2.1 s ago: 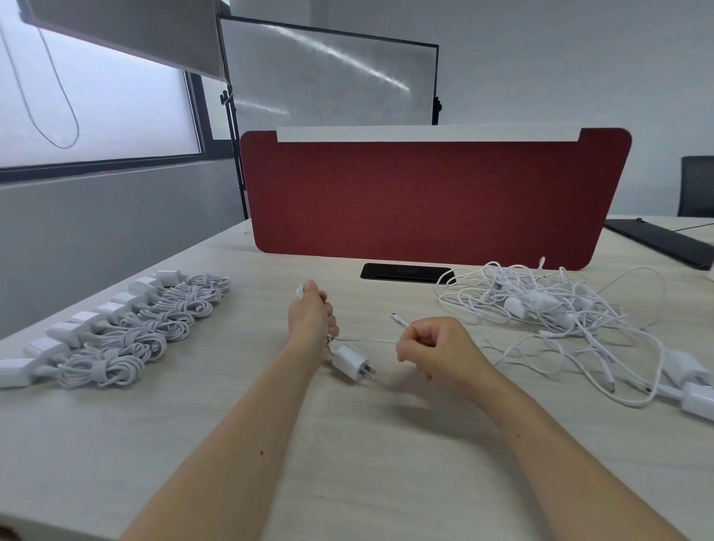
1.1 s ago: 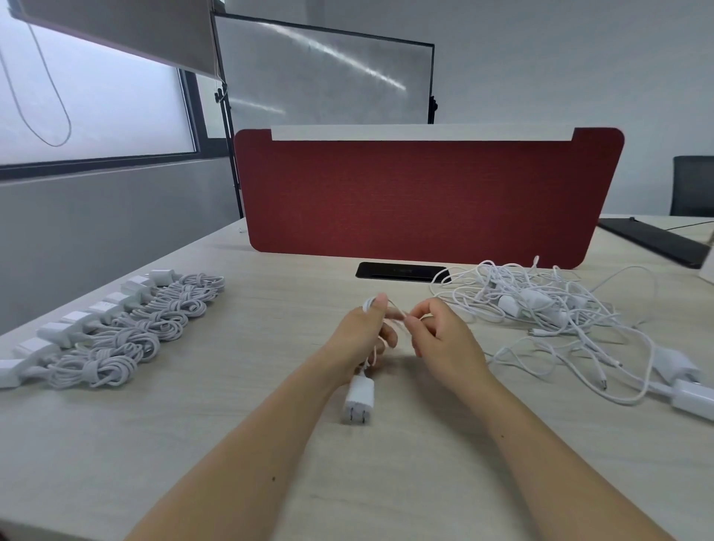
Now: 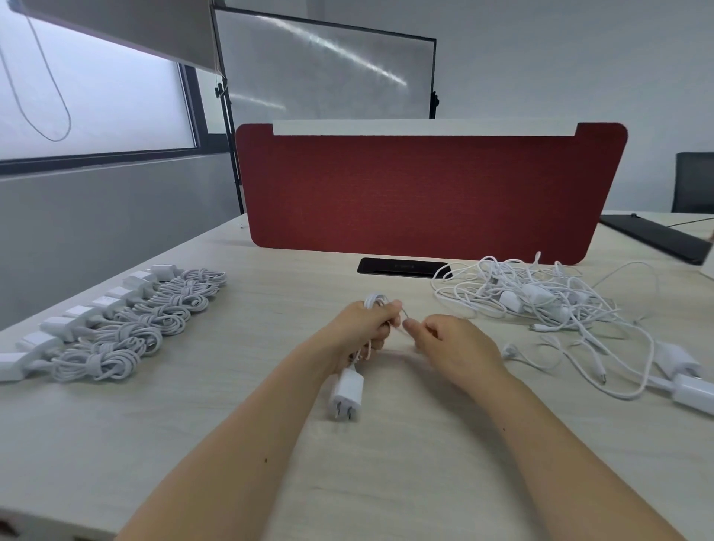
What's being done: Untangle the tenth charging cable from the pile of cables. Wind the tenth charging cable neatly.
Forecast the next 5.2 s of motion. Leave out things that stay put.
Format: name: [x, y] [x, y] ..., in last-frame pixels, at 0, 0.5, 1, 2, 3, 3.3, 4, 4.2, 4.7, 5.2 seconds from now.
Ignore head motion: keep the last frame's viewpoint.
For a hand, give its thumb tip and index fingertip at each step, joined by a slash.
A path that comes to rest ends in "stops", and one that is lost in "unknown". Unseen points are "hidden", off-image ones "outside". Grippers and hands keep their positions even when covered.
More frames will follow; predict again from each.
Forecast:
white charger with cable: [358, 359] [363, 361] [364, 354] [390, 334] [377, 324] [377, 326] [379, 318] [382, 307] [395, 328] [375, 316]
left hand: [400, 303]/[399, 324] [411, 333]/[416, 339] [412, 345]/[405, 327] [416, 326]/[402, 321] [378, 265]/[365, 295] [399, 279]/[382, 306] [368, 263]/[376, 274] [368, 266]/[369, 269] [403, 278]/[403, 272] [380, 269]/[369, 260]
right hand: [407, 317]/[427, 345] [413, 331]/[403, 310] [420, 313]/[421, 315] [414, 292]/[425, 302] [387, 320]/[380, 328] [393, 304]/[390, 319] [385, 315]/[376, 327] [384, 316]/[373, 329] [412, 291]/[414, 302] [383, 315]/[375, 331]

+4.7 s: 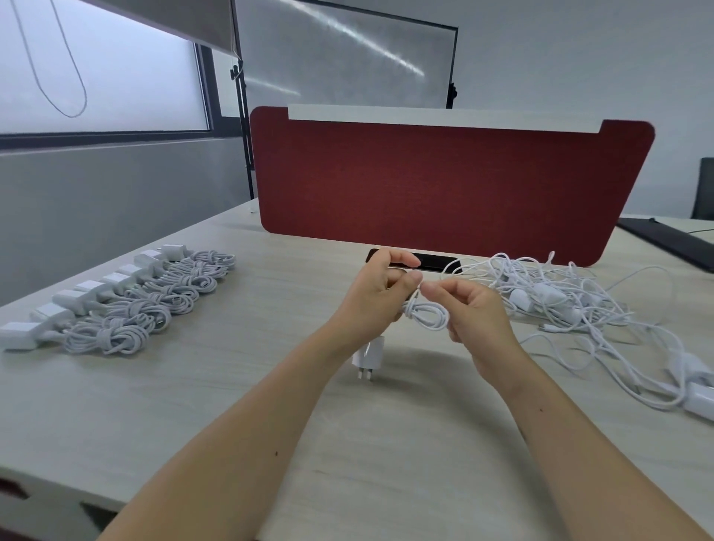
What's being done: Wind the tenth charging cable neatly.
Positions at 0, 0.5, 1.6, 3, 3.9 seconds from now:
white charger with cable: [404, 319] [383, 306] [407, 334] [402, 325] [401, 333]
left hand: [415, 269]/[414, 264] [391, 259]/[381, 250] [406, 275]/[426, 299] [408, 289]/[414, 286] [426, 301]/[430, 289]
right hand: [423, 283]/[425, 295] [392, 306]/[383, 322] [414, 295]/[406, 315] [418, 294]/[422, 278] [433, 287]/[426, 301]

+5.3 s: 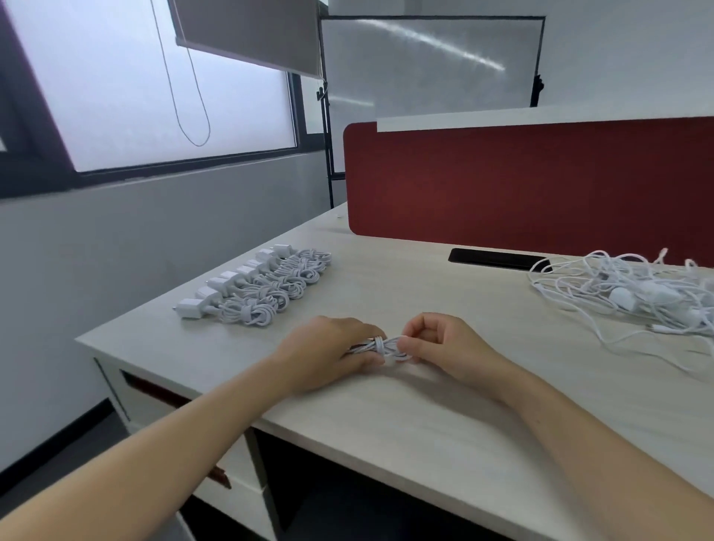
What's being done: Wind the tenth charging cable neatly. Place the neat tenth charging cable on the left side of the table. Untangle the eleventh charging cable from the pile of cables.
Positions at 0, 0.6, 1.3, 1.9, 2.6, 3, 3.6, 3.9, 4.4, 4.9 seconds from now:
white charger with cable: [379, 349] [229, 337] [177, 327] hidden hidden hidden hidden hidden hidden hidden
white charger with cable: hidden hidden hidden hidden [621, 301] [593, 296] [484, 356] [517, 339] [500, 333] [511, 339]
tangled pile of white charging cables: [647, 297] [647, 297] [647, 297] [647, 297] [647, 297] [702, 289] [672, 301] [661, 299] [681, 299] [681, 299]
left hand: [384, 352]/[387, 331] [226, 314]/[234, 313] [272, 279]/[283, 274] [531, 307]/[543, 300] [612, 300]/[616, 274] [563, 269]/[579, 275] [536, 306]/[539, 321] [519, 264]/[508, 269] [511, 240]/[524, 267] [507, 275]/[521, 284]
right hand: [396, 342]/[403, 342] [247, 340]/[255, 336] [325, 304]/[311, 299] [623, 329]/[602, 312] [641, 310]/[626, 307] [654, 309]/[651, 300] [590, 311]/[560, 283] [557, 301]/[554, 310] [565, 281]/[558, 295] [531, 304]/[530, 314]

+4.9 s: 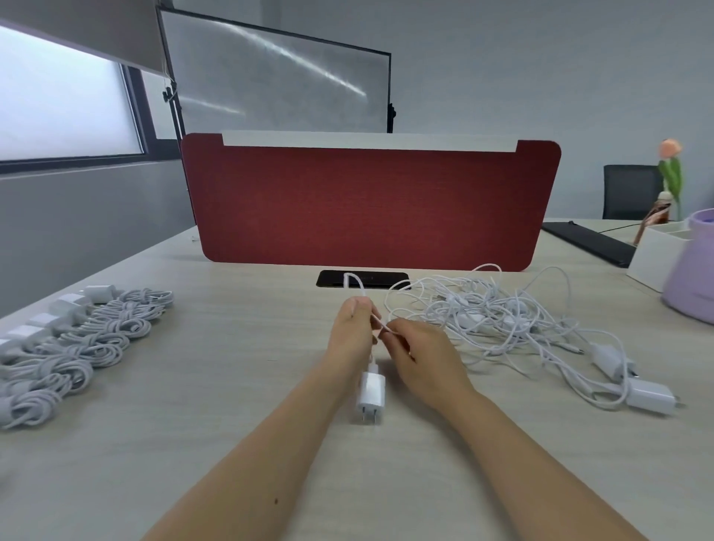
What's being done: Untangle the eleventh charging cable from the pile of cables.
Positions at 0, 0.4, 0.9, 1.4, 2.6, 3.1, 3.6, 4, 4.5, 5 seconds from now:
white charger with cable: [371, 374] [326, 371] [348, 385] [350, 374] [374, 369] [360, 373] [378, 381] [343, 358] [330, 373] [332, 383]
tangled pile of white charging cables: [496, 319] [496, 319] [496, 319] [496, 319] [502, 324] [510, 325] [511, 327] [510, 329] [512, 329] [519, 329]
left hand: [362, 304]/[375, 314] [315, 318]/[317, 312] [383, 313]/[383, 334] [324, 298]/[332, 305] [372, 297]/[383, 303] [359, 308]/[364, 310] [408, 328]/[404, 325] [325, 287]/[328, 294] [352, 315]/[348, 320] [336, 294]/[334, 318]
right hand: [386, 332]/[387, 342] [421, 327]/[421, 335] [392, 327]/[391, 340] [390, 344]/[389, 353] [415, 324]/[416, 339] [427, 313]/[434, 336] [402, 331]/[393, 327] [408, 332]/[425, 359] [410, 341]/[407, 347] [458, 331]/[458, 339]

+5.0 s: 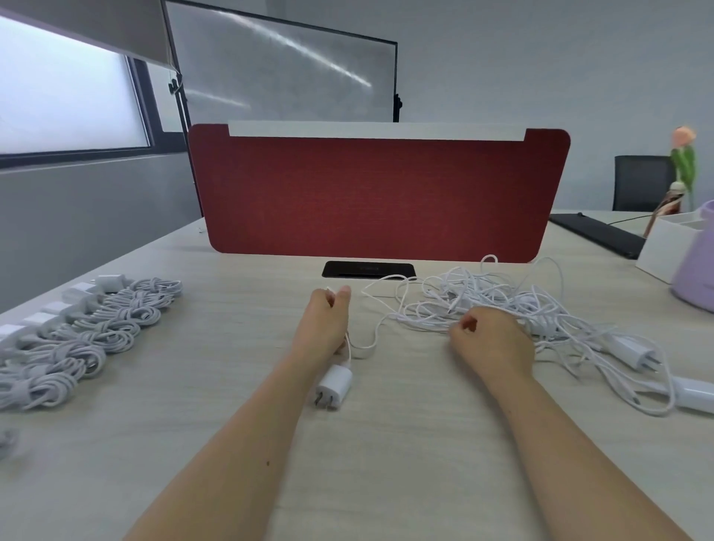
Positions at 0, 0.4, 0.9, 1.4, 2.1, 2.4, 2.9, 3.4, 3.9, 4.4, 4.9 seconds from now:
white charger with cable: [338, 370] [339, 374] [313, 388] [310, 364] [306, 381] [300, 386] [300, 362] [297, 369] [298, 382] [299, 357] [297, 369]
tangled pile of white charging cables: [524, 318] [493, 313] stops
left hand: [341, 284]/[339, 307] [325, 308]/[336, 313] [328, 303]/[337, 317] [289, 300]/[302, 299] [346, 305]/[349, 334] [353, 305]/[339, 329] [264, 287]/[288, 297] [311, 306]/[322, 318] [360, 297]/[341, 327] [277, 280]/[308, 289] [282, 285]/[288, 306]
right hand: [463, 320]/[463, 328] [392, 312]/[379, 306] [342, 337]/[328, 322] [328, 350]/[329, 362] [357, 306]/[360, 312] [364, 308]/[356, 311] [342, 341]/[349, 362] [355, 303]/[347, 320] [373, 298]/[372, 302] [345, 333]/[349, 348] [341, 343]/[362, 354]

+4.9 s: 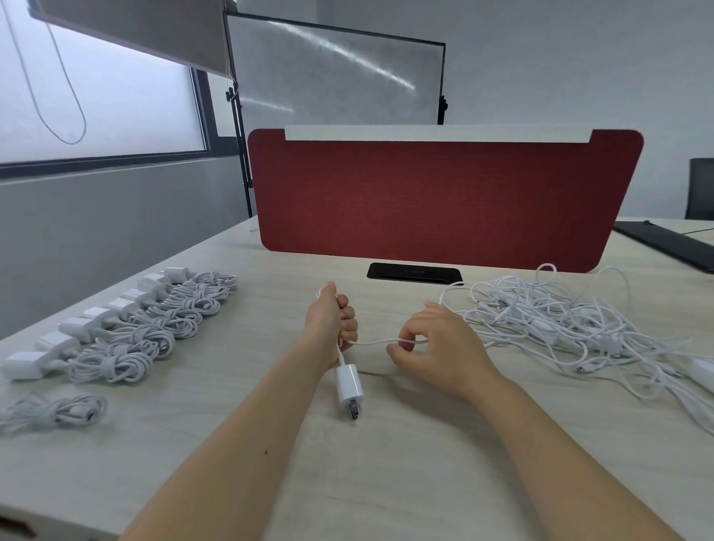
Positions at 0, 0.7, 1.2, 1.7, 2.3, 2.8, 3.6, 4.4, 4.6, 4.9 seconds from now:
left hand: [333, 284]/[339, 305] [347, 296]/[353, 314] [398, 298]/[404, 340] [367, 285]/[394, 308] [310, 283]/[323, 296] [381, 283]/[391, 335] [362, 282]/[394, 303] [381, 290]/[382, 328] [399, 290]/[398, 343] [409, 309]/[397, 340]
right hand: [391, 344]/[411, 356] [407, 320]/[428, 327] [413, 307]/[410, 314] [407, 317]/[401, 319] [385, 359]/[391, 374] [406, 303]/[399, 315] [409, 319]/[410, 322] [397, 320]/[399, 328] [403, 312]/[410, 315] [417, 312]/[406, 314]

